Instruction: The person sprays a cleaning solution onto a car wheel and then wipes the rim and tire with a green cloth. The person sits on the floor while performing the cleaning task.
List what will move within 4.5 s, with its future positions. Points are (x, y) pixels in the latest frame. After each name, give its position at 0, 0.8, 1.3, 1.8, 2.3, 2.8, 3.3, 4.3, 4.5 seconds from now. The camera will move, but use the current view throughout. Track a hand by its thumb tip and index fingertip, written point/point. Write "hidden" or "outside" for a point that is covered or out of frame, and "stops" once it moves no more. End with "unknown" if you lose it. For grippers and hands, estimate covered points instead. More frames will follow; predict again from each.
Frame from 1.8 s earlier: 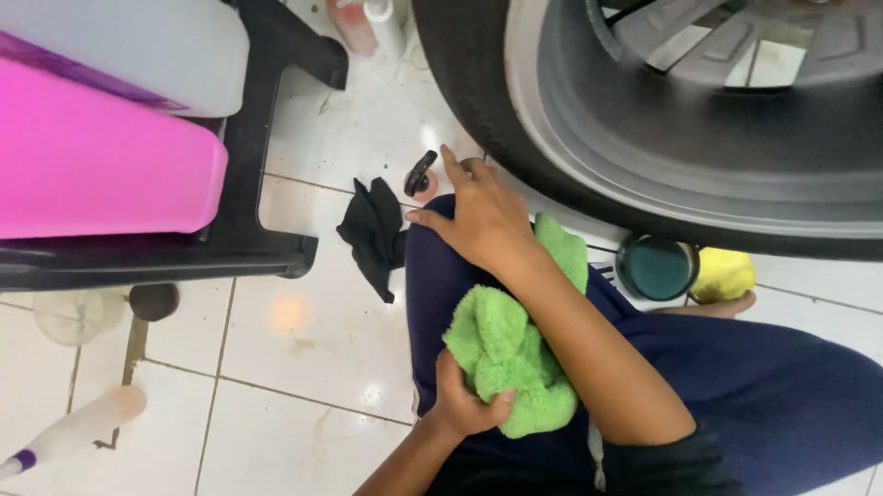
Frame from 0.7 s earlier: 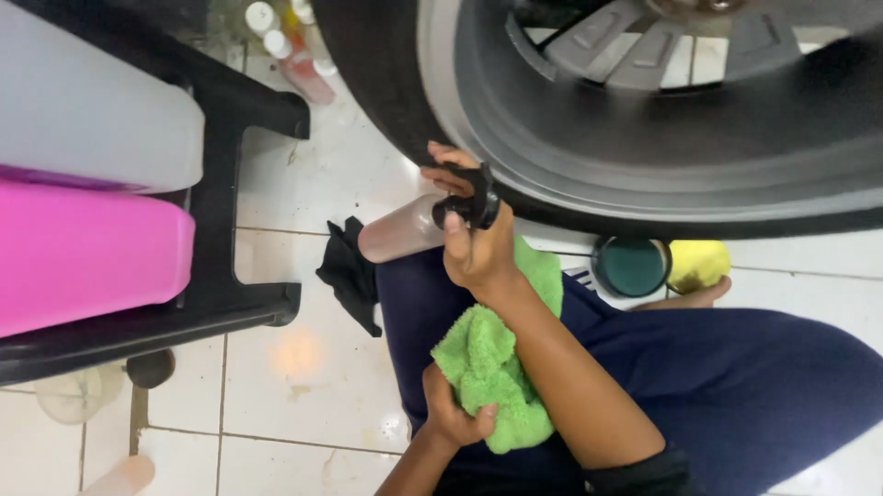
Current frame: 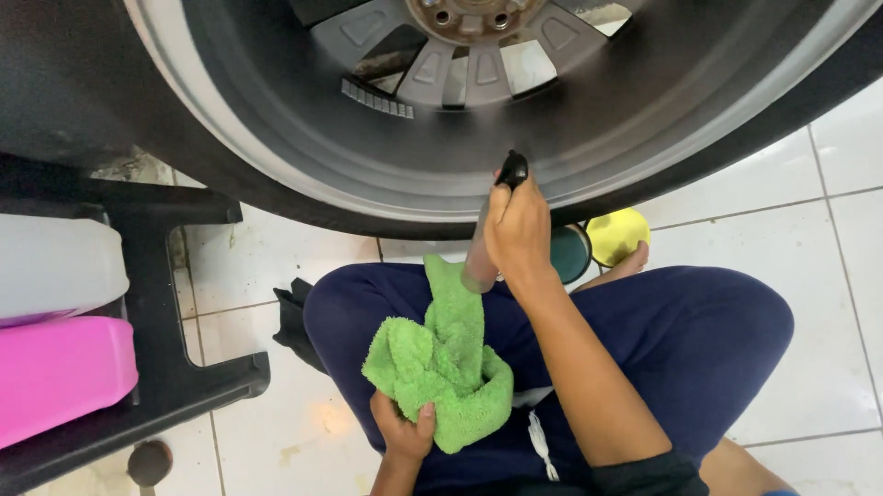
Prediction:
clear spray bottle with black trigger and pink liquid: (488, 234) (426, 261) (525, 252) (556, 243) (445, 250) (351, 212) (456, 210) (469, 235) (457, 245)
right hand: (507, 186)/(500, 174) (406, 224)/(400, 227) (531, 204)/(536, 179) (583, 200)/(576, 197) (427, 242)/(419, 202) (328, 197)/(313, 183) (451, 182)/(434, 137) (452, 211)/(447, 181) (436, 216)/(431, 197)

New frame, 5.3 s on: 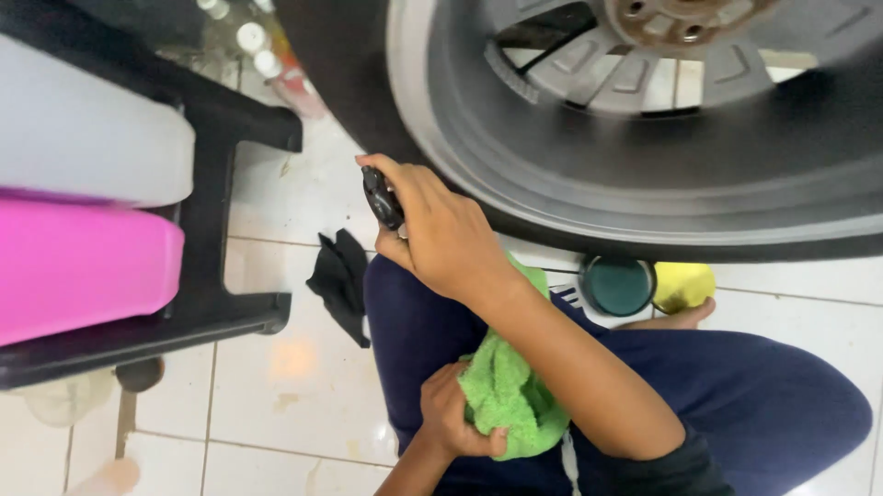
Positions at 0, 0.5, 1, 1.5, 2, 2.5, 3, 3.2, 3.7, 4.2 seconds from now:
clear spray bottle with black trigger and pink liquid: (392, 214) (346, 199) (372, 204) (384, 210) stops
green microfiber cloth: (510, 386) (492, 383) (495, 373) (508, 370) (583, 301) (604, 249) (573, 242) (570, 255) (588, 272) (583, 306)
left hand: (507, 428)/(483, 374) (489, 426)/(471, 379) (488, 421)/(477, 379) (506, 399)/(478, 343) (596, 318)/(566, 268) (557, 270)/(550, 219) (573, 318)/(557, 258) (587, 315)/(549, 224) (586, 292)/(571, 238) (580, 294)/(570, 261)
right hand: (381, 236)/(365, 164) (331, 209)/(324, 176) (370, 223)/(358, 163) (472, 246)/(472, 192) (624, 249)/(612, 229) (616, 209)/(653, 179) (595, 189)/(620, 179) (575, 211)/(600, 201) (601, 225)/(636, 210) (610, 264)/(638, 253)

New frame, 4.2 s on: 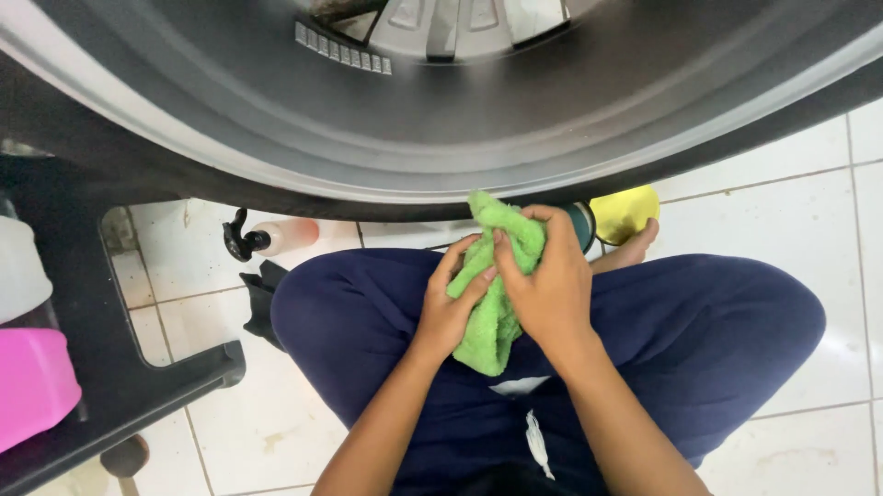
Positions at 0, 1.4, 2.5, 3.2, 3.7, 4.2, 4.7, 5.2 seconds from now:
green microfiber cloth: (493, 282) (490, 264) (486, 271) (473, 258) (479, 266) (486, 270) (480, 270) (473, 269)
left hand: (491, 268)/(478, 234) (490, 264)/(492, 245) (492, 278)/(472, 229) (493, 287)/(468, 224) (501, 288)/(480, 227) (503, 284)/(487, 233) (498, 286)/(486, 242) (492, 285)/(483, 242)
right hand: (497, 235)/(527, 212) (485, 194)/(491, 169) (484, 202)/(497, 182) (459, 191)/(472, 171) (474, 198)/(485, 177) (481, 207)/(493, 186) (473, 213)/(478, 189) (456, 220)/(460, 193)

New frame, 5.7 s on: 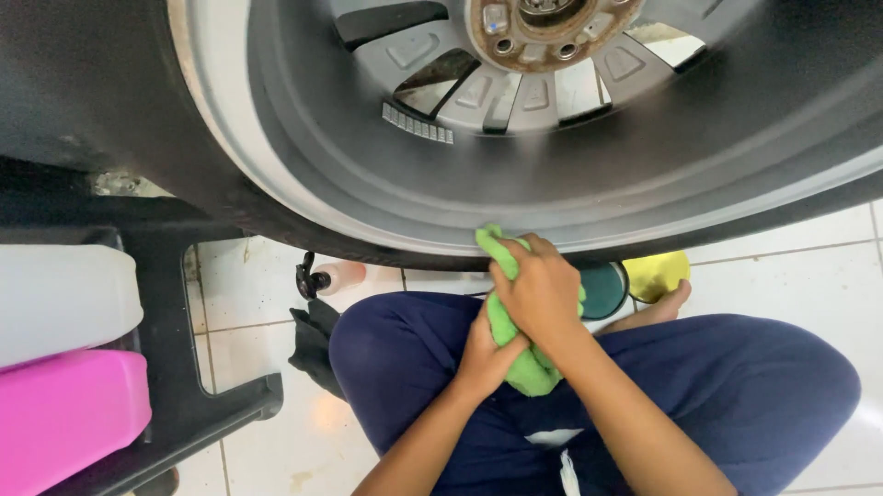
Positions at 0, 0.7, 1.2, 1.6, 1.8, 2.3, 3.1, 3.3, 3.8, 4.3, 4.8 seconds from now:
green microfiber cloth: (512, 314) (512, 313) (508, 310) (493, 308) (504, 314) (500, 310) (556, 313) (547, 310) (563, 311) (604, 298) (630, 296)
left hand: (528, 333)/(513, 285) (530, 327)/(519, 287) (526, 324)/(518, 301) (500, 313)/(476, 272) (527, 330)/(512, 287) (520, 326)/(501, 287) (578, 330)/(559, 286) (572, 325)/(547, 287) (585, 333)/(562, 295) (613, 327)/(607, 291) (624, 353)/(611, 304)
right hand: (492, 266)/(497, 244) (503, 259)/(508, 238) (488, 263)/(489, 240) (448, 261)/(448, 240) (487, 266)/(492, 245) (467, 262)/(473, 242) (544, 260)/(561, 233) (529, 265)/(538, 232) (548, 266)/(563, 229) (614, 262)/(641, 219) (656, 247)/(679, 197)

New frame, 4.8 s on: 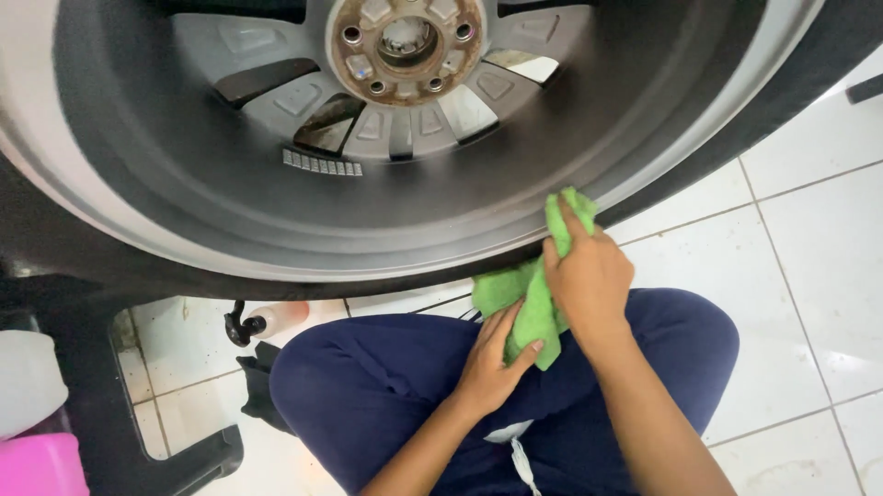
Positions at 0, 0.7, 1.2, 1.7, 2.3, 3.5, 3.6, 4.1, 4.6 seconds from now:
green microfiber cloth: (535, 289) (548, 292) (563, 302) (547, 305) (510, 320) (457, 336) (463, 340) (439, 341) (446, 338)
left hand: (537, 342)/(523, 300) (579, 353)/(562, 343) (595, 367)/(557, 360) (570, 362)/(561, 358) (540, 354)/(523, 363) (492, 374)/(480, 377) (486, 378)/(476, 375) (484, 385)/(472, 378) (484, 399)/(467, 368)
right hand: (550, 242)/(561, 195) (549, 256)/(554, 214) (557, 254)/(563, 207) (537, 255)/(549, 204) (490, 265)/(494, 219) (423, 277)/(431, 229) (444, 274)/(441, 233) (398, 282)/(400, 234) (411, 266)/(423, 227)

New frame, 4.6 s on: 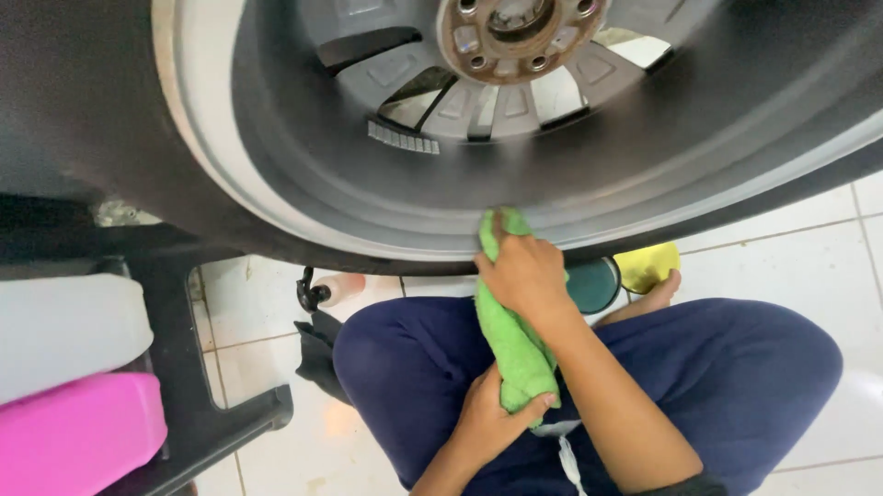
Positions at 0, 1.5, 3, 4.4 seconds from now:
green microfiber cloth: (512, 331) (513, 340) (482, 342) (492, 339)
left hand: (549, 398)/(531, 364) (547, 421)/(531, 401) (529, 410)/(516, 377) (530, 412)/(520, 377)
right hand: (482, 254)/(495, 215) (494, 266)/(499, 225) (437, 275)/(429, 231) (466, 256)/(490, 248)

